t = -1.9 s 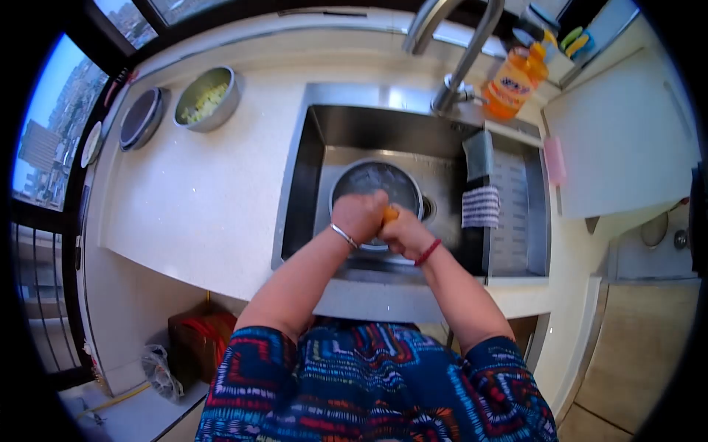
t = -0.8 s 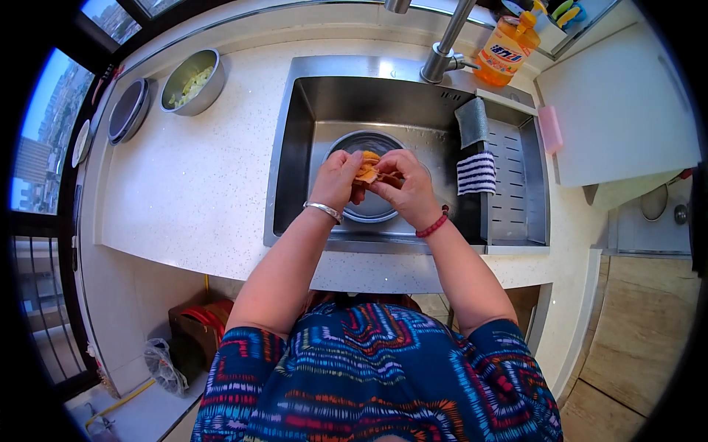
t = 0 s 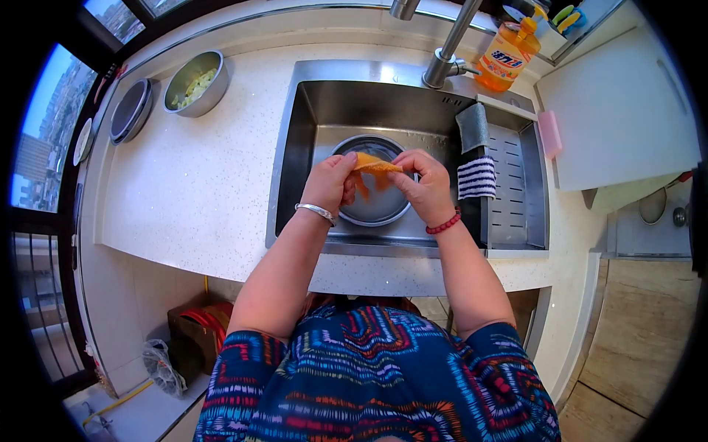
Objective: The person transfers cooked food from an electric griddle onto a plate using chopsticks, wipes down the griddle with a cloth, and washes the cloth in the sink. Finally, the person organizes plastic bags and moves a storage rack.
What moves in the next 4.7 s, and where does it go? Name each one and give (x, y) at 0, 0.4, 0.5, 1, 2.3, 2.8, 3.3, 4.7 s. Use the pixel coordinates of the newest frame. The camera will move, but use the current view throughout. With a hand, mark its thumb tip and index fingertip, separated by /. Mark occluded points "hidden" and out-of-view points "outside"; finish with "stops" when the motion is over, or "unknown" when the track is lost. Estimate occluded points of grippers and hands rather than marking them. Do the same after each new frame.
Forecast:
orange cloth: (374, 169) (380, 200) (407, 181) (386, 226) (368, 170) (434, 156) outside hidden
left hand: (353, 154)/(356, 169) (369, 162)/(384, 165) (379, 166)/(395, 170) (400, 180)/(419, 187) (437, 187)/(436, 177) (451, 259)/(468, 204) (298, 296)/(276, 270) (323, 432)/(323, 433)
right hand: (396, 172)/(399, 166) (369, 180)/(373, 174) (348, 203)/(354, 196) (381, 202)/(358, 193) (404, 156)/(374, 139) (423, 163)/(426, 130) outside (176, 308)/(172, 305)

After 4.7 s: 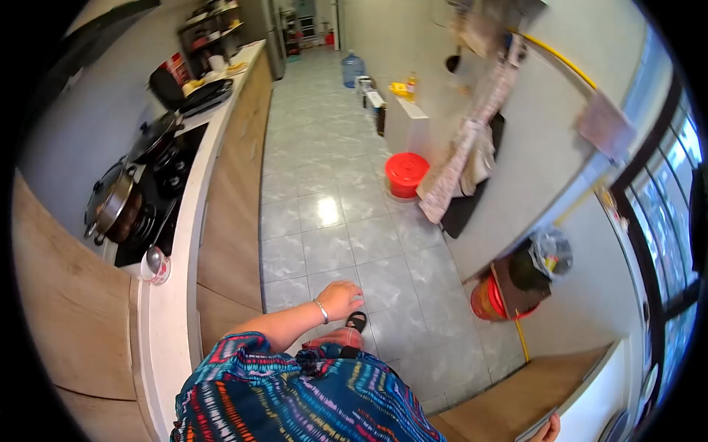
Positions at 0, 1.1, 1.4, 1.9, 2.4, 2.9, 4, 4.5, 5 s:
left hand: (359, 303)/(357, 295) (269, 199)/(266, 205) (267, 223)/(265, 230) (272, 97)/(270, 101) (273, 69)/(272, 72) (259, 60)/(259, 62) (268, 72)/(267, 74) (274, 52)/(273, 54) (278, 58)/(276, 60)
right hand: (548, 421)/(552, 415) (392, 86)/(390, 86) (330, 64)/(328, 64) (332, 55)/(330, 55) (314, 40)/(313, 41) (290, 43)/(289, 44) (293, 30)/(292, 31) (303, 27)/(303, 27) (315, 23)/(315, 23)

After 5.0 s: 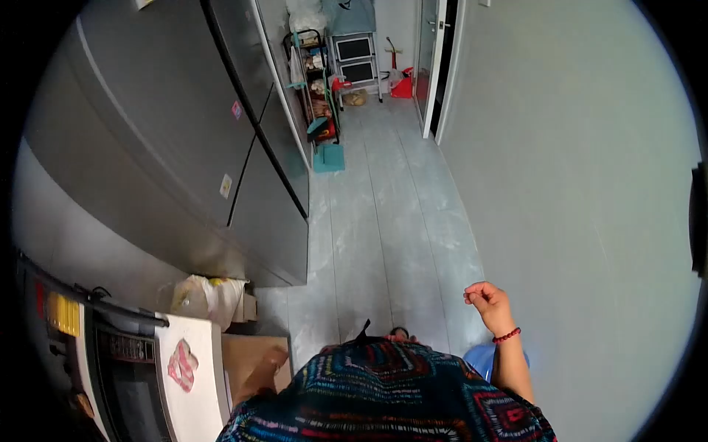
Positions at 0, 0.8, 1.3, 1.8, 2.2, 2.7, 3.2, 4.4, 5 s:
left hand: (288, 358)/(284, 354) (309, 172)/(305, 174) (327, 168)/(326, 170) (323, 123)/(321, 126) (333, 91)/(333, 92) (344, 81)/(342, 84) (339, 61)/(337, 63) (338, 47)/(336, 49) (335, 43)/(332, 45)
right hand: (471, 295)/(468, 292) (420, 112)/(419, 111) (415, 63)/(414, 63) (386, 48)/(385, 48) (381, 40)/(381, 41) (368, 33)/(367, 34) (351, 35)/(350, 36) outside outside

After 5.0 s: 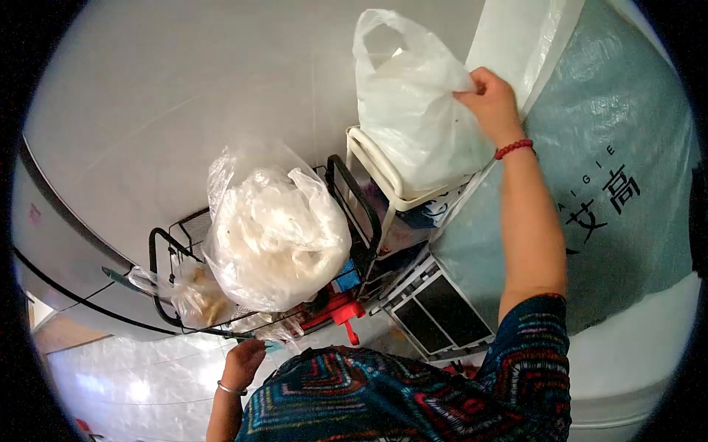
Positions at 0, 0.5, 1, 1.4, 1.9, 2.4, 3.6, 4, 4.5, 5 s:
white plastic shopping bag stuffed with bags: (420, 110) (421, 113) (426, 113) (429, 126) (438, 123) (419, 126) (507, 262) (476, 305) (422, 312) (390, 318)
left hand: (263, 354)/(261, 346) (248, 351)/(248, 340) (297, 290)/(306, 236) (385, 125)/(396, 111) (422, 138)/(417, 127) (405, 149)/(400, 140) (522, 213)/(530, 194) (465, 315)/(476, 302) (420, 297)/(447, 258) (379, 316)/(384, 302)
right hand: (457, 98)/(462, 82) (457, 102)/(459, 78) (442, 164)/(435, 149) (453, 129)/(442, 109) (463, 107)/(456, 91) (482, 88)/(487, 77) (565, 176)/(556, 169) (513, 239)/(509, 239) (450, 253)/(441, 250) (446, 194)/(442, 192)

